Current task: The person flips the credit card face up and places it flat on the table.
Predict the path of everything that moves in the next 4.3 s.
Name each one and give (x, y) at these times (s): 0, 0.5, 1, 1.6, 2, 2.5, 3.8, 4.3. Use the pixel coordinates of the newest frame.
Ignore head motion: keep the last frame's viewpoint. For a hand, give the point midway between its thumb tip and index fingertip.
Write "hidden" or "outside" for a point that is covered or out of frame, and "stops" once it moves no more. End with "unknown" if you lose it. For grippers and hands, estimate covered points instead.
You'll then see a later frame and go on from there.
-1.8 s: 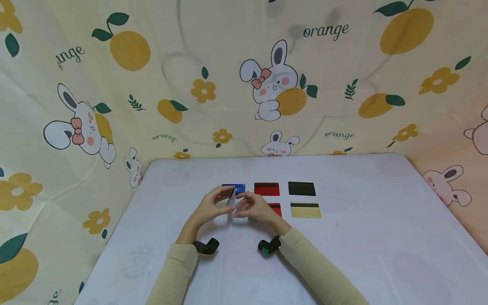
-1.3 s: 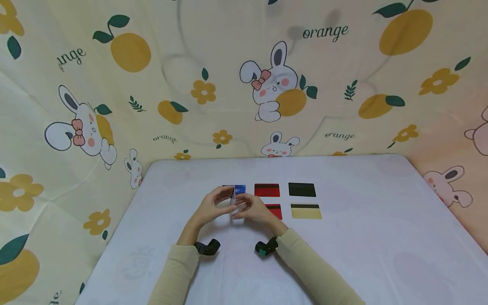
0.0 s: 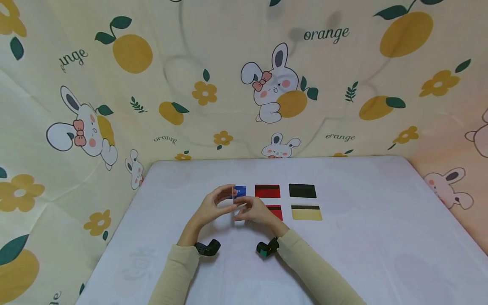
left hand: (239, 196) (238, 194) (237, 193) (234, 194) (233, 194) (231, 196) (228, 201) (226, 204)
right hand: (238, 210) (238, 211) (239, 211) (242, 210) (243, 209) (245, 209) stops

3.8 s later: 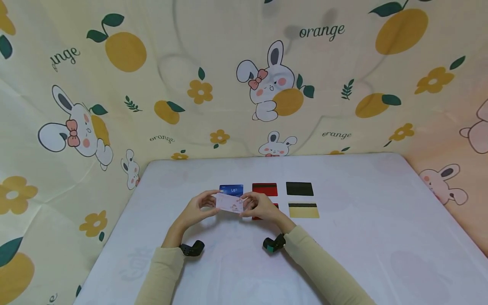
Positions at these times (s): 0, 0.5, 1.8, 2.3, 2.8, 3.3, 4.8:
left hand: (225, 200) (224, 203) (223, 208) stops

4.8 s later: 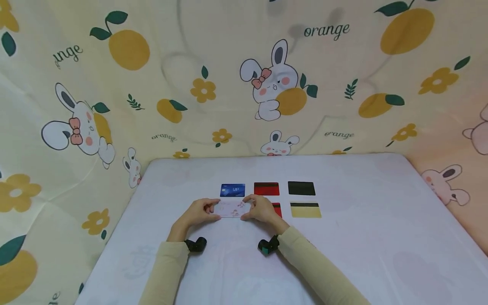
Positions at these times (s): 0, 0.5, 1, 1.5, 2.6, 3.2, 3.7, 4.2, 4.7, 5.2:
left hand: (225, 208) (224, 209) (225, 206) (250, 196) (263, 189) stops
right hand: (247, 209) (246, 209) (248, 205) (274, 191) (282, 189) stops

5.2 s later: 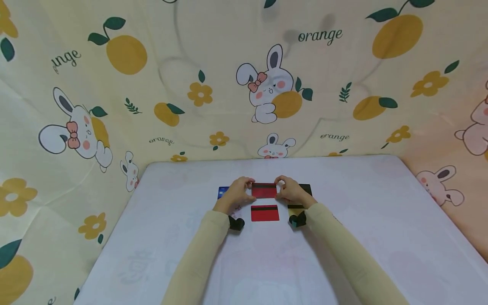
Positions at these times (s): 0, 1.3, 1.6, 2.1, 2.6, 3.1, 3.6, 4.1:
left hand: (260, 191) (262, 187) (262, 188) (262, 188) (262, 187) (264, 187) (268, 188) (273, 188)

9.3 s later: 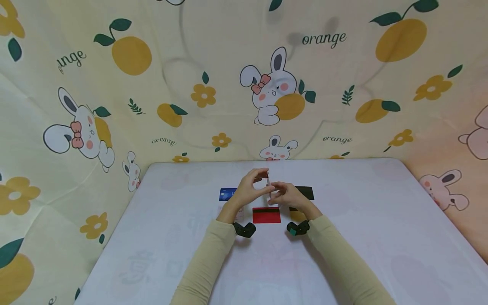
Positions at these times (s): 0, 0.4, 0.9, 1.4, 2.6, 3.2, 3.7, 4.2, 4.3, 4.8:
left hand: (275, 179) (274, 179) (272, 179) (269, 180) (265, 186) (264, 188) (263, 189) stops

